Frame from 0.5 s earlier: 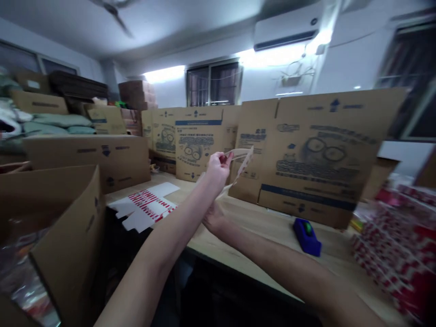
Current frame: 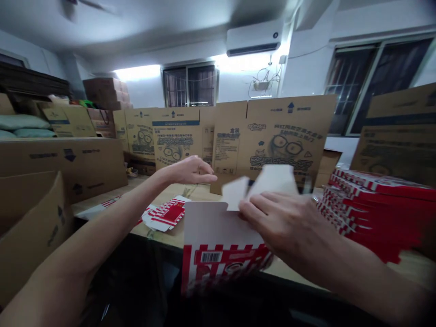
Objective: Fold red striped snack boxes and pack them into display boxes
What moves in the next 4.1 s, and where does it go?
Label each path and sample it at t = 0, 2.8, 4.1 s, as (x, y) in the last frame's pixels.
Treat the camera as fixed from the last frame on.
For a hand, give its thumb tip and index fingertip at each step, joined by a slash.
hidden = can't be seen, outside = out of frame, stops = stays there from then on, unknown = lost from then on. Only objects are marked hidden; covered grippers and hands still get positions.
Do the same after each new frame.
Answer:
red striped display box with lid: (230, 238) (242, 230) (236, 233)
right hand: (250, 214)/(246, 222) (237, 228)/(241, 231) (266, 199)/(255, 208)

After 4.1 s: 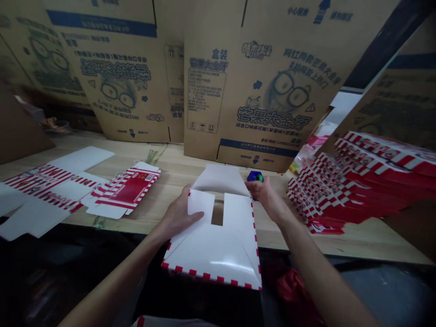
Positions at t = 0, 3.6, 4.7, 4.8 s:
red striped display box with lid: (217, 232) (210, 165) stops
stack of red striped snack boxes: (388, 159) outside (213, 210) (213, 210)
left hand: (201, 212)/(194, 186) outside/(399, 159) (190, 236)/(183, 190) (193, 235)/(185, 194)
right hand: (259, 175)/(240, 184) outside (245, 229)/(239, 193) (248, 224)/(239, 197)

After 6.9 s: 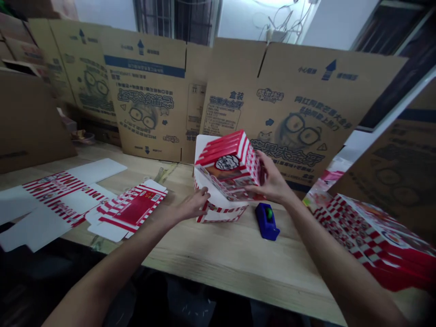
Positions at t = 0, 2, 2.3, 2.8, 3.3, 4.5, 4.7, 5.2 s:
stack of red striped snack boxes: (230, 165) (220, 212) stops
stack of red striped snack boxes: (375, 236) (375, 236) (381, 236) (373, 231) hidden (213, 256) (215, 256) (204, 255)
left hand: (205, 211)/(211, 201) (200, 223)/(199, 221) (290, 250)/(280, 248) (294, 271)/(283, 271) (282, 250)/(277, 256) (191, 271)/(191, 230) (192, 273)/(191, 229) (186, 271)/(187, 229)
right hand: (245, 189)/(255, 151) (234, 184)/(240, 185) outside/(408, 275) (414, 237)/(403, 251) unknown

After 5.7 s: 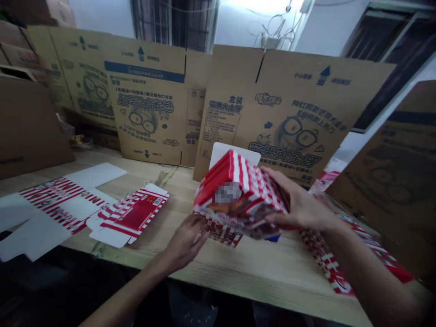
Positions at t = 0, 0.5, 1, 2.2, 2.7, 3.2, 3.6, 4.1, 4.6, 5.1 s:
red striped display box with lid: (223, 227) (227, 210) (224, 212) (225, 212) (220, 207) (225, 212) (222, 222) (220, 226) (220, 223) (223, 223)
stack of red striped snack boxes: (240, 193) (231, 187) (228, 185) (220, 195) (223, 197) (226, 195) (226, 195) hidden hidden hidden
left hand: (205, 231)/(207, 221) (231, 219)/(223, 204) (231, 222)/(221, 205) (233, 225)/(222, 209) (194, 189)/(199, 190) (206, 185)/(210, 186) (203, 205)/(197, 188) (204, 204)/(205, 199) (211, 250)/(215, 226) (218, 235)/(215, 223)
right hand: (262, 221)/(258, 171) (239, 183)/(227, 174) (236, 186)/(226, 174) (220, 194)/(217, 178) (213, 200)/(210, 188) (253, 198)/(245, 189) (241, 210)/(244, 192) (243, 213)/(237, 204) (232, 254)/(227, 226) (240, 235)/(232, 227)

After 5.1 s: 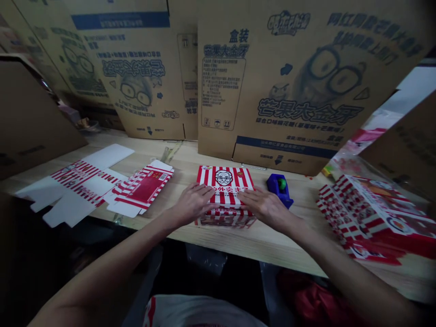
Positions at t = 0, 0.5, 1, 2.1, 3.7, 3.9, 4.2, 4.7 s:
red striped display box with lid: (225, 195) (229, 194) (226, 196) (218, 188) (221, 185) (220, 188) (219, 187) (216, 185)
left hand: (218, 206)/(217, 195) (216, 210)/(223, 196) (210, 219)/(217, 203) (214, 206)/(218, 198) (213, 200)/(219, 193) (212, 199)/(218, 193) (211, 198)/(216, 192) (218, 199)/(217, 193)
right hand: (243, 206)/(235, 199) (253, 204)/(239, 200) (246, 226)/(240, 207) (240, 211)/(235, 202) unknown

